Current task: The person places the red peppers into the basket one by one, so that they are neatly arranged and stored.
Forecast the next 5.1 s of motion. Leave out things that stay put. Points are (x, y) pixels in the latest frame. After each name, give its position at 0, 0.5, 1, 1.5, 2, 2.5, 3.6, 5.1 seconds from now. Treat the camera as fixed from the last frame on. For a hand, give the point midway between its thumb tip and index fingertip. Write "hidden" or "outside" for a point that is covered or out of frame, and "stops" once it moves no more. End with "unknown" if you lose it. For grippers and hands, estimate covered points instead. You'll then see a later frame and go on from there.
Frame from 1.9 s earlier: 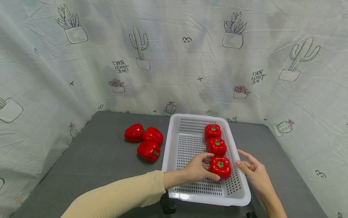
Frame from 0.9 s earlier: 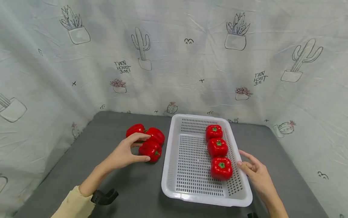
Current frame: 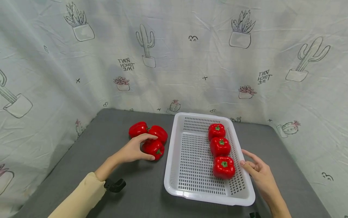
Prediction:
red bell pepper: (153, 150) (154, 150) (154, 150) (152, 149) (150, 144) (153, 129) (185, 119) (201, 125)
left hand: (153, 149) (154, 150) (153, 150) (151, 148) (148, 144) (148, 128) (181, 116) (198, 121)

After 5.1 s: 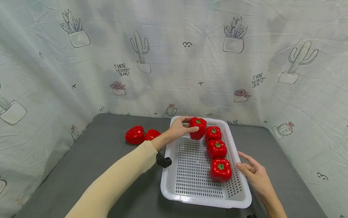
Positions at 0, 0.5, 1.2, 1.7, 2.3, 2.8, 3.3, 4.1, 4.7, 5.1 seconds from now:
left hand: (194, 124) (195, 126) (195, 129) (195, 130) (195, 133) (193, 132) (193, 132) (168, 127) (135, 129) (133, 128)

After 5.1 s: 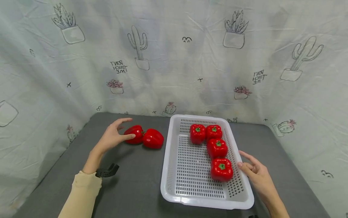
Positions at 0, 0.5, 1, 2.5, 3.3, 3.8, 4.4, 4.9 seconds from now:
red bell pepper: (134, 134) (134, 134) (134, 134) (130, 134) (172, 126) (190, 141) (195, 143) (197, 143)
left hand: (130, 128) (132, 129) (134, 130) (131, 129) (169, 121) (190, 137) (194, 141) (196, 142)

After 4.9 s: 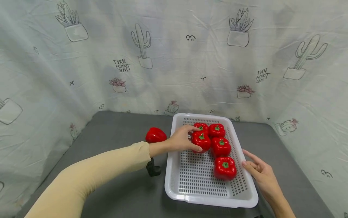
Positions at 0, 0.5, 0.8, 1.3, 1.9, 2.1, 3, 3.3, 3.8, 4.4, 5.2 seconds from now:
left hand: (200, 140) (202, 142) (201, 143) (201, 145) (200, 144) (200, 144) (151, 125) (144, 132) (144, 133) (147, 137) (149, 137)

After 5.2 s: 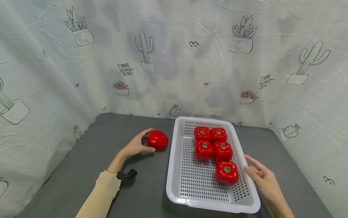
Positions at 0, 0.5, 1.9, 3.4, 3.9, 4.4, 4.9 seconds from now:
red bell pepper: (158, 140) (157, 141) (151, 129) (205, 161) (206, 164) (206, 168) (205, 169)
left hand: (151, 140) (152, 141) (145, 126) (204, 161) (206, 163) (205, 169) (205, 171)

